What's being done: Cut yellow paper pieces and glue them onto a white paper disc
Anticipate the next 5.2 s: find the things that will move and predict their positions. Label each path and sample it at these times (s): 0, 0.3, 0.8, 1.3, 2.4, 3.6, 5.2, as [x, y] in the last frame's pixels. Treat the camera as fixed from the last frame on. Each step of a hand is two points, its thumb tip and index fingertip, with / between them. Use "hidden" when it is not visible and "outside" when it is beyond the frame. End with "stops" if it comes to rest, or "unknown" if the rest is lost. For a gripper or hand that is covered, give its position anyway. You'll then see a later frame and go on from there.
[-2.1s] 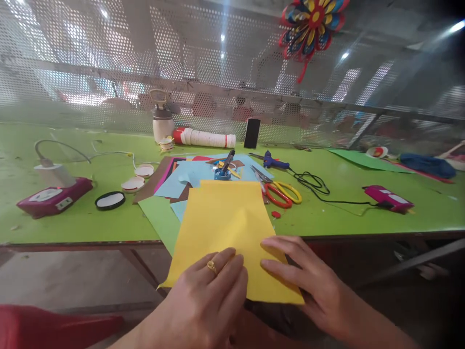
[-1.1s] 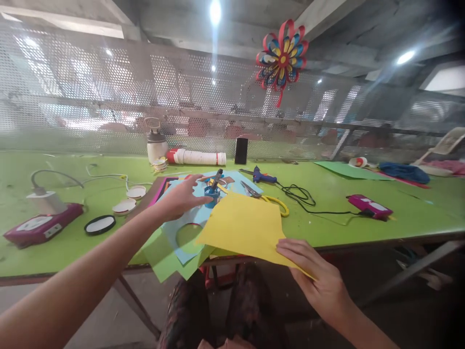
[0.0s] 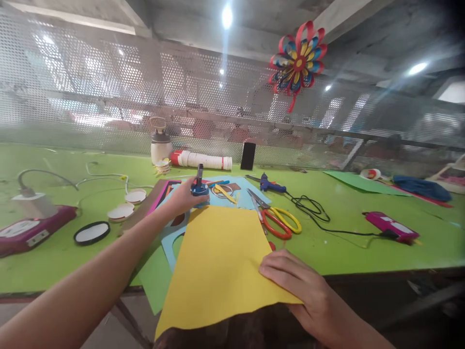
large yellow paper sheet: [220, 264] [220, 262] [222, 264] [224, 268] [182, 302] [382, 238] [224, 233]
left hand: [210, 196]/[199, 179] [211, 201]/[198, 181] [203, 202]/[198, 194] [212, 231]/[212, 235] [190, 232]/[194, 226] [161, 341]/[190, 263] unknown
right hand: [274, 287]/[257, 274] [271, 285]/[257, 271] [273, 284]/[259, 274] [277, 277]/[256, 273] [231, 346]/[196, 323] [361, 265]/[356, 224] [253, 202]/[242, 200]

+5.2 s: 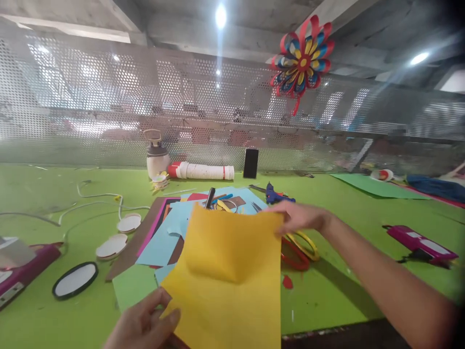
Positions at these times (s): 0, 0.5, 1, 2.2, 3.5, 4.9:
large yellow paper sheet: [231, 276] [234, 280] [237, 285] [251, 289] hidden [265, 282]
narrow pointed yellow paper strip: [224, 206] [221, 204] [263, 203] [220, 327] outside outside
right hand: [263, 236]/[250, 228] [223, 209]/[224, 204] [253, 203]/[251, 216] [228, 315]/[248, 341] unknown

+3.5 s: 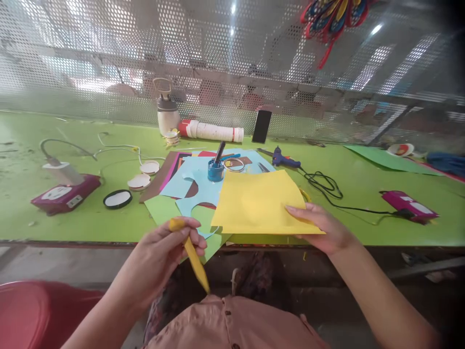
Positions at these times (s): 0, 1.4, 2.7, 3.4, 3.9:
large yellow paper sheet: hidden [263, 206] [268, 215] [267, 219] [263, 221]
narrow pointed yellow paper strip: [193, 255] [229, 253] [236, 278] [247, 292] [243, 284]
left hand: [197, 229]/[197, 224] [247, 218]/[247, 224] [260, 255]/[256, 256] [263, 262]/[263, 282] [264, 265]/[260, 286]

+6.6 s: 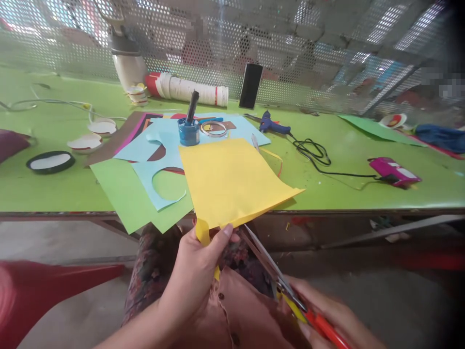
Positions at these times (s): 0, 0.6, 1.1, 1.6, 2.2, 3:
red and yellow handled scissors: [287, 289] [275, 291] [277, 293] [277, 296] stops
left hand: [233, 224]/[235, 234] [233, 226]/[235, 216] [234, 227]/[236, 217] [234, 227]/[238, 222] [236, 228]/[239, 222] [240, 228]/[238, 227]

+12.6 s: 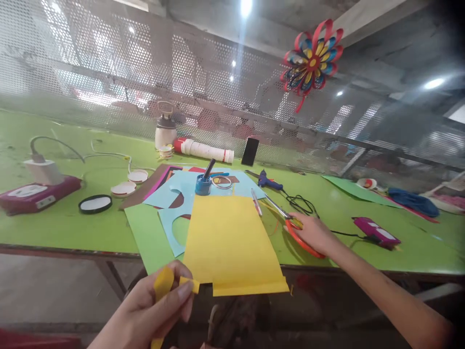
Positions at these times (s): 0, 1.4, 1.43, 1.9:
large yellow paper sheet: [231, 244] [202, 260] [203, 262] [210, 268]
narrow pointed yellow paper strip: [161, 301] hidden hidden [117, 279]
red and yellow handled scissors: [292, 224] [298, 233] stops
small folded yellow paper piece: [190, 285] hidden hidden [148, 266]
right hand: [286, 222]/[287, 217] [236, 325]/[221, 270] [240, 324]/[222, 270] [239, 272]/[225, 263]

